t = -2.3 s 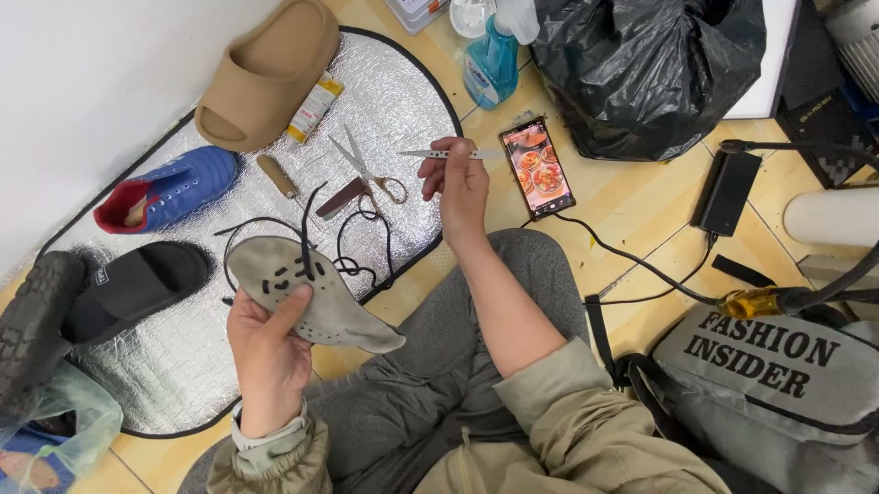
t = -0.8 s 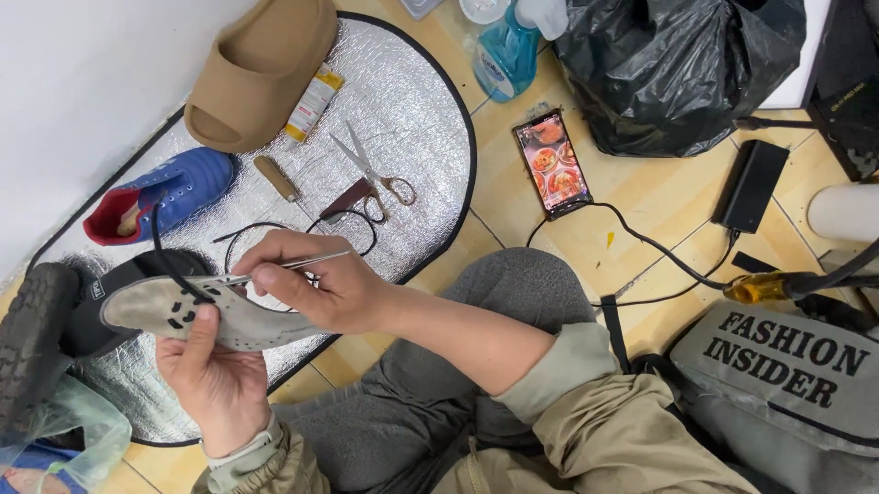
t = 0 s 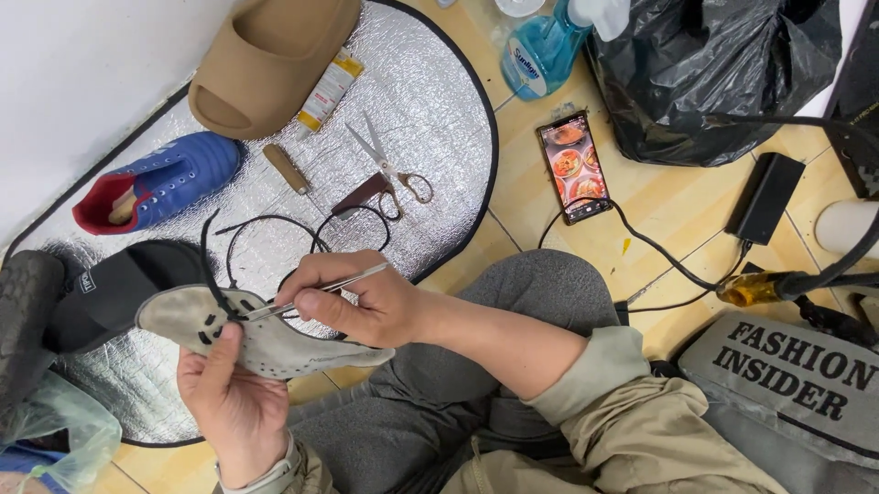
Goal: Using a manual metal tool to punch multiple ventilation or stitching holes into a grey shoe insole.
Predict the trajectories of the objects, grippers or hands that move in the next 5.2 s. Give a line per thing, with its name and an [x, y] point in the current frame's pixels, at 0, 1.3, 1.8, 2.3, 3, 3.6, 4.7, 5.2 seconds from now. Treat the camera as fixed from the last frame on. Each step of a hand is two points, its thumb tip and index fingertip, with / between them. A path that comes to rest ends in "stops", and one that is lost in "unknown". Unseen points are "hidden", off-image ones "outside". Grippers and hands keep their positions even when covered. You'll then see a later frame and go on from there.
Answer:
grey insole threaded with black lace: [250, 338] [267, 351] [269, 344] [286, 359] [296, 362] [306, 387] [295, 381] [303, 378]
metal tweezers: [319, 291] [319, 277] [321, 260] [366, 270] [339, 290] [339, 310] [336, 315] [339, 286]
left hand: [228, 333]/[216, 312] [248, 345]/[228, 319] [259, 346]/[218, 332] [259, 346]/[233, 318] [268, 352]/[246, 325] [276, 371]/[256, 331] [269, 383]/[238, 330] [280, 375]/[251, 343]
right hand: [302, 305]/[285, 308] [317, 292]/[303, 296] [309, 265]/[297, 281] [344, 287]/[325, 292] [337, 292]/[321, 300] [327, 308]/[330, 317] [337, 330]/[320, 328] [326, 285]/[333, 298]

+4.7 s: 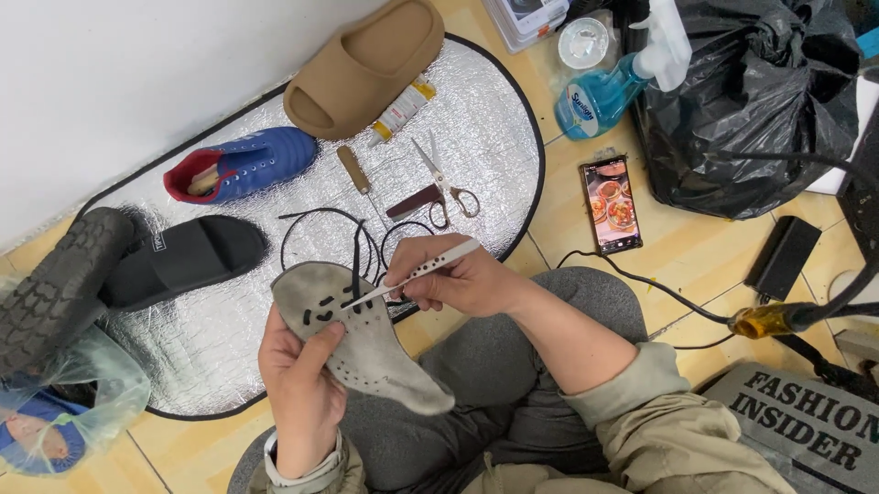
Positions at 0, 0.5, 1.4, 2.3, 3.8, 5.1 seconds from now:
grey insole threaded with black lace: [354, 336] [361, 336] [356, 338] [345, 330] [398, 481] [383, 458]
metal tweezers: [409, 276] [404, 258] [408, 272] [409, 267] [482, 372] [487, 401]
left hand: [333, 333]/[313, 282] [340, 330]/[320, 297] [333, 331]/[319, 296] [328, 340]/[307, 306] [364, 464]/[342, 423] [357, 441]/[323, 408]
right hand: [408, 289]/[394, 285] [394, 256]/[396, 269] [401, 273]/[394, 281] [408, 263]/[398, 272] [493, 363]/[459, 359] [516, 410]/[466, 420]

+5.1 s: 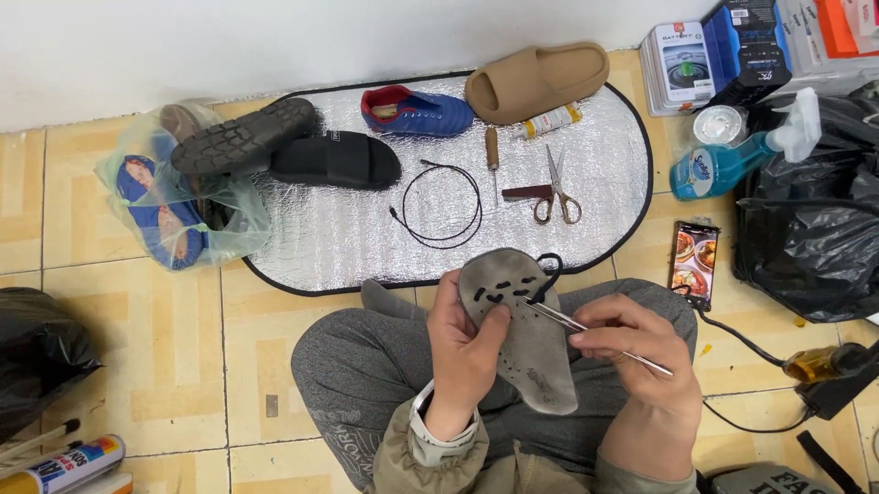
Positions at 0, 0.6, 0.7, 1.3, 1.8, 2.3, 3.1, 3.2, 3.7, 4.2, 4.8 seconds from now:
grey insole threaded with black lace: [522, 329] [532, 332] stops
metal tweezers: [597, 338] [613, 335] [605, 339] [621, 336] [631, 344] [615, 347] [624, 352] [621, 356] [613, 364] [631, 334] [629, 356]
left hand: [504, 311]/[493, 274] [514, 314]/[503, 277] [516, 315]/[504, 278] [513, 320]/[501, 279] [519, 323]/[504, 286] [512, 322]/[495, 283] [511, 326]/[497, 292] [511, 327]/[495, 292] [511, 328]/[497, 290] [518, 326]/[502, 291] [519, 325]/[504, 286]
right hand: [614, 358]/[581, 341] [616, 351]/[603, 342] [624, 367]/[590, 349] [629, 353]/[608, 340] [633, 355]/[623, 334] [622, 363]/[606, 356] [627, 365]/[615, 359] [626, 371]/[612, 365] [632, 393]/[599, 377] [653, 347]/[630, 325] [645, 387]/[625, 373]

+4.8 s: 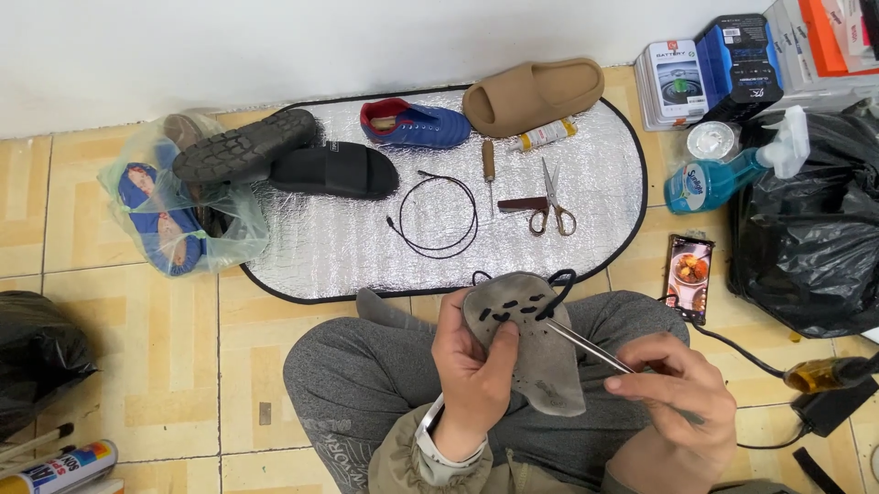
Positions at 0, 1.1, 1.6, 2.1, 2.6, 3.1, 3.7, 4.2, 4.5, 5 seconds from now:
grey insole threaded with black lace: [529, 342] [531, 344] [525, 347] [524, 350] [509, 354] [508, 345] stops
metal tweezers: [618, 365] [616, 363] [605, 342] [593, 356] [575, 363] [568, 356] [575, 357] stops
left hand: [510, 331]/[497, 293] [515, 335]/[499, 297] [506, 338]/[491, 304] [512, 343]/[492, 308] [499, 337]/[483, 303] stops
right hand: [633, 395]/[614, 381] [624, 387]/[609, 363] [616, 361]/[617, 339] [611, 351]/[611, 354] [579, 368]/[577, 356] [586, 362]/[576, 363] [585, 372]/[572, 358] [584, 376]/[573, 368] [577, 369]/[580, 359] [587, 368]/[571, 372]

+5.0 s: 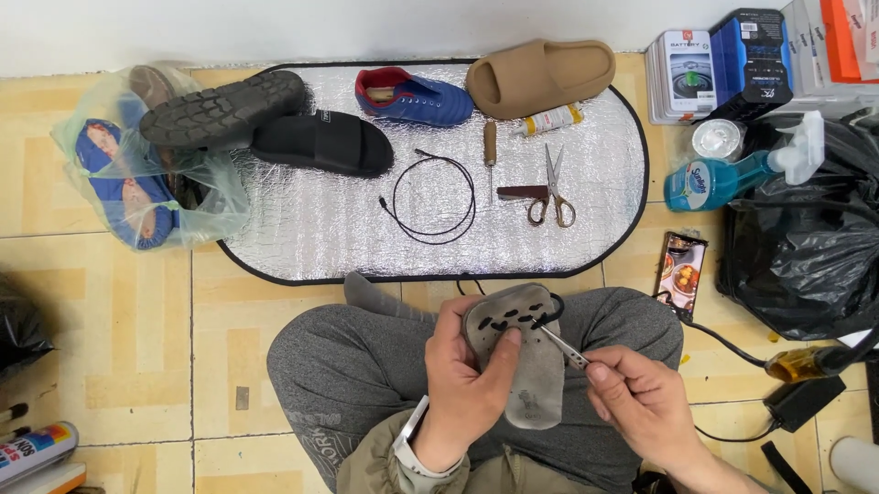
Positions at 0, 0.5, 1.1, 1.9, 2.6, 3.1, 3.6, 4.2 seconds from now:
metal tweezers: [585, 362] [580, 367] [581, 369] [574, 367] [573, 366] [579, 366] [577, 367] [570, 372]
right hand: [596, 371]/[577, 373] [593, 376]/[592, 374] [585, 379]/[592, 363] [583, 376]/[586, 365] [581, 373]/[584, 365] [581, 377]/[592, 364] [593, 368]/[571, 390] [575, 373]/[575, 365]

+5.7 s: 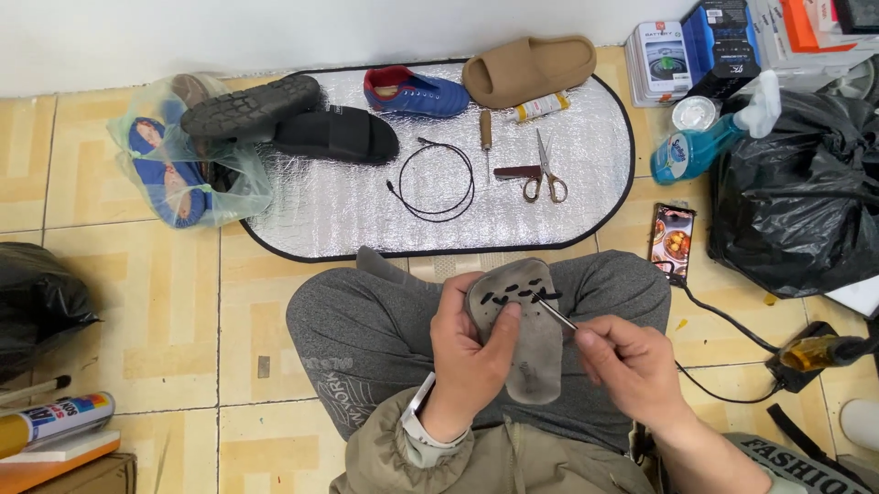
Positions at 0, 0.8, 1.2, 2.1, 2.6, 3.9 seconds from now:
grey insole threaded with black lace: [523, 327] [521, 378] [515, 352] [539, 131] [533, 154] [540, 146]
metal tweezers: [578, 331] [579, 371] [570, 332] [590, 129] [579, 156] [589, 136]
left hand: [513, 312]/[495, 279] [511, 363]/[491, 324] [501, 329]/[477, 287] [536, 112]/[523, 82] [530, 135]/[521, 106] [531, 139]/[534, 130]
right hand: [582, 339]/[570, 346] [576, 380]/[579, 364] [579, 341]/[564, 344] [590, 139]/[593, 115] [586, 160]/[572, 165] [594, 141]/[589, 125]

